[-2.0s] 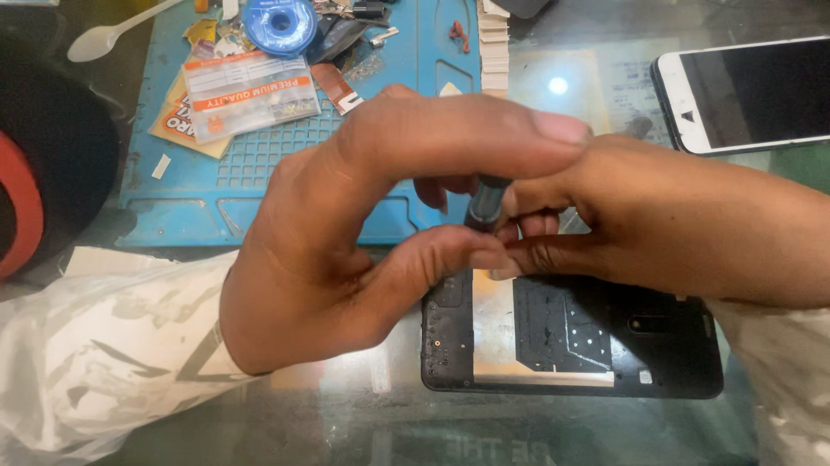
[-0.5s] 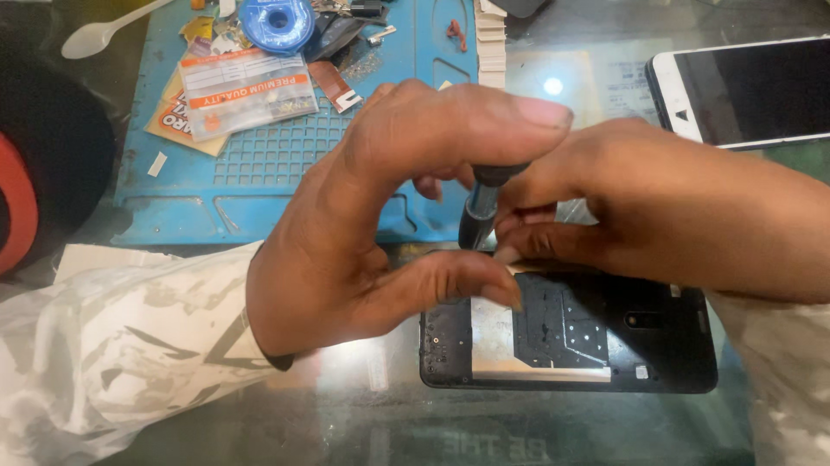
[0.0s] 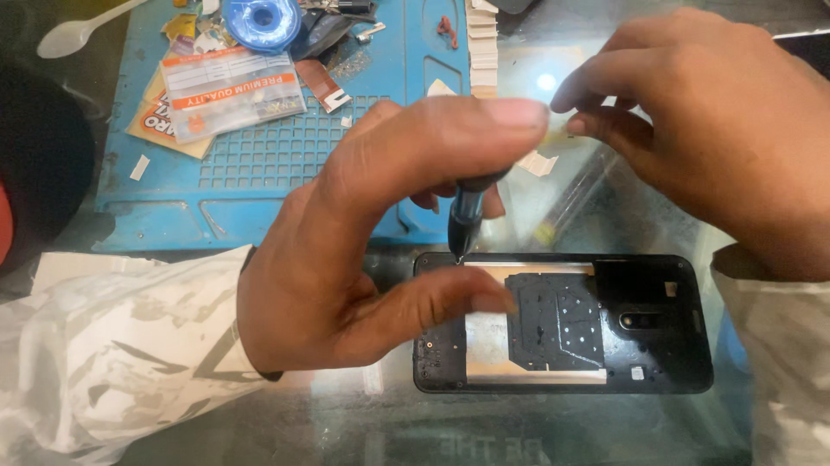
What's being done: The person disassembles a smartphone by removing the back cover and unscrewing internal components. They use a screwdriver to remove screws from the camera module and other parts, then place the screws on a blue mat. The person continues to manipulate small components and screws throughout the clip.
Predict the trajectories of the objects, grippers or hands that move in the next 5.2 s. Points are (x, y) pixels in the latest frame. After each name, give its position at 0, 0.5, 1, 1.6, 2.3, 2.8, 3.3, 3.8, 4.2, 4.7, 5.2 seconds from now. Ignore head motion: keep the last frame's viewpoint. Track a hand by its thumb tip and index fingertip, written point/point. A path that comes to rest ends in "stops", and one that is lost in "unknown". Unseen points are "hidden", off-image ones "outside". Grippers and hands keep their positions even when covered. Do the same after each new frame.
blue and black precision screwdriver: (467, 207) (464, 215) (407, 199) (420, 203) (416, 216) (417, 213) (418, 212) (417, 216) (430, 219) (425, 211) (418, 211)
left hand: (465, 261)/(473, 139) (453, 257)/(464, 139) (437, 244)/(380, 121) (443, 234)/(413, 113) (451, 246)/(405, 141) (456, 250)/(416, 124) (460, 247)/(407, 129) (455, 254)/(411, 140) (455, 254)/(435, 133) (451, 251)/(428, 126) (443, 253)/(420, 130)
right hand: (580, 117)/(575, 95) (586, 131)/(587, 112) (678, 114)/(686, 92) (699, 269)/(720, 196) (680, 266)/(671, 229) (669, 264)/(649, 223) (667, 265)/(645, 226) (664, 252)/(639, 220) (640, 254)/(636, 233) (650, 253)/(648, 226) (654, 254)/(648, 227)

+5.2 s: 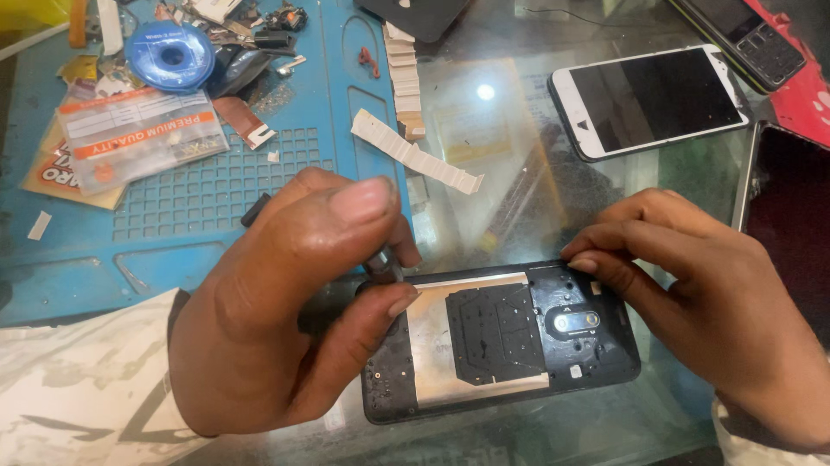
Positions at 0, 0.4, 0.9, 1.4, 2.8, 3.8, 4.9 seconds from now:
blue and black precision screwdriver: (377, 263) (377, 259) (376, 253) (376, 248) (650, 165) (666, 197) (679, 199)
left hand: (401, 297)/(380, 190) (403, 294)/(379, 188) (400, 285)/(375, 183) (400, 283)/(368, 176) (595, 232)/(648, 92) (633, 266)/(705, 133) (642, 256)/(742, 149)
right hand: (585, 271)/(578, 247) (579, 275)/(576, 252) (594, 274)/(580, 248) (606, 288)/(578, 251) (613, 302)/(600, 253) (608, 300)/(601, 247) (629, 306)/(612, 244)

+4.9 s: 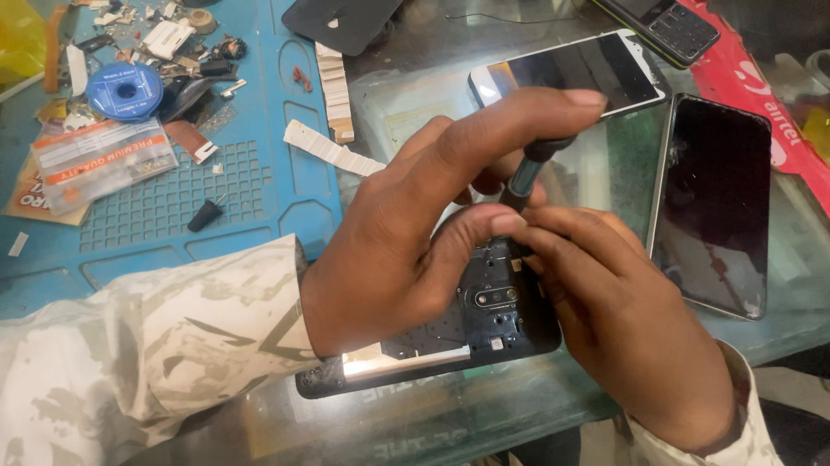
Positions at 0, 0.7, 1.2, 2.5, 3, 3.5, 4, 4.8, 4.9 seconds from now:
blue and black precision screwdriver: (524, 176) (523, 180) (507, 166) (509, 174) (419, 193) (296, 246) (308, 256) (299, 234) (301, 238)
left hand: (512, 227)/(553, 130) (512, 226)/(550, 136) (506, 214)/(524, 112) (497, 215)/(525, 111) (429, 255)/(383, 109) (325, 285)/(258, 172) (328, 290)/(279, 189) (333, 274)/(266, 158) (334, 273)/(268, 157)
right hand: (546, 280)/(517, 225) (536, 278)/(518, 226) (534, 274)/(517, 226) (534, 276)/(513, 225) (528, 270)/(507, 234) (522, 265)/(501, 231) (413, 168)/(395, 141) (401, 169)/(400, 155) (398, 170)/(402, 162)

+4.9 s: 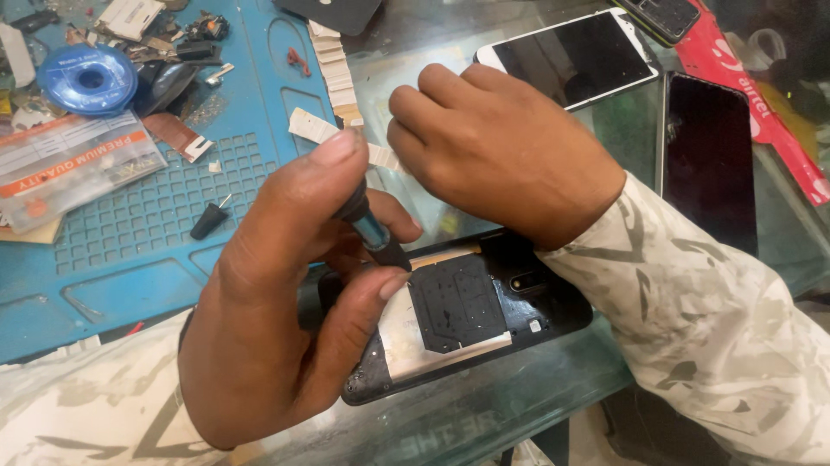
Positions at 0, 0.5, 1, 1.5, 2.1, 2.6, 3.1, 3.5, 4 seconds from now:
left hand: (398, 270)/(344, 132) (392, 268)/(324, 128) (384, 275)/(309, 143) (384, 278)/(315, 143) (390, 272)/(314, 136) (391, 270)/(307, 133) (398, 273)/(322, 132) (397, 273)/(319, 134) (384, 280)/(299, 145)
right hand: (430, 149)/(436, 139) (421, 137)/(429, 132) (403, 132)/(394, 122) (399, 135)/(383, 115) (407, 97)/(415, 80) (567, 299)/(566, 263) (569, 324)/(553, 290) (587, 329)/(555, 289) (604, 333)/(557, 292)

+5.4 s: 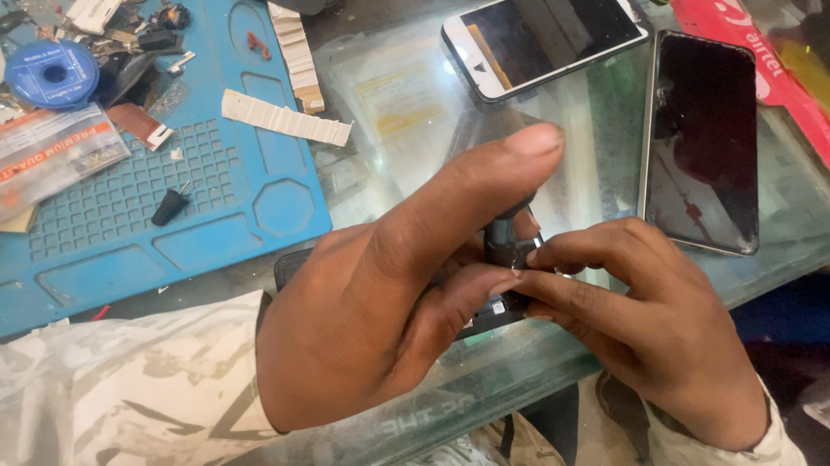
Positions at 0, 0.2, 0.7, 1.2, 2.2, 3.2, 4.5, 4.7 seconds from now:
blue and black precision screwdriver: (501, 236) (498, 235) (499, 239) (512, 238) (532, 247) (536, 261) (531, 260) (526, 240)
left hand: (499, 281)/(497, 159) (502, 276)/(495, 165) (503, 282)/(498, 167) (516, 302)/(531, 168) (503, 290)/(580, 208) (533, 308)/(595, 200) (462, 289)/(568, 208) (524, 293)/(562, 167)
right hand: (536, 318)/(509, 270) (535, 318)/(508, 269) (534, 320)/(510, 272) (539, 315)/(518, 272) (537, 318)/(523, 269) (536, 316)/(529, 266) (531, 327)/(539, 272) (523, 350)/(534, 241)

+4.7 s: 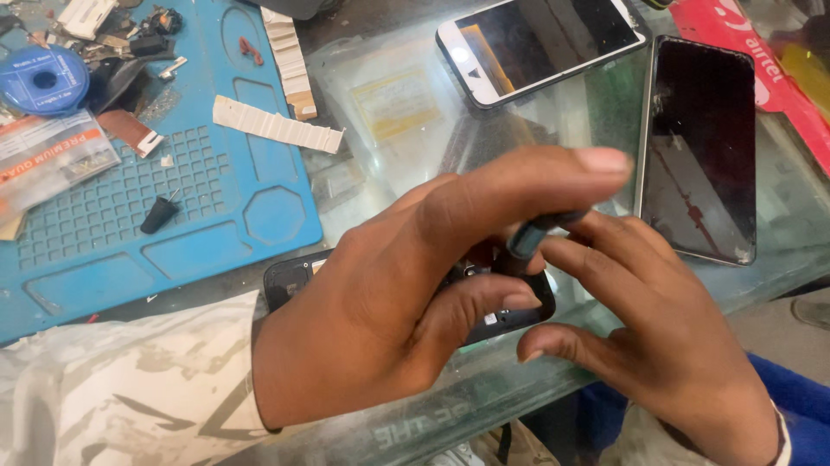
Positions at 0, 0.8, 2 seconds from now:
blue and black precision screwdriver: (527, 241) (302, 110) hidden
left hand: (524, 294)/(562, 168) (335, 231)/outside outside
right hand: (525, 352)/(537, 242) (516, 349)/(512, 240) (584, 274)/(567, 258)

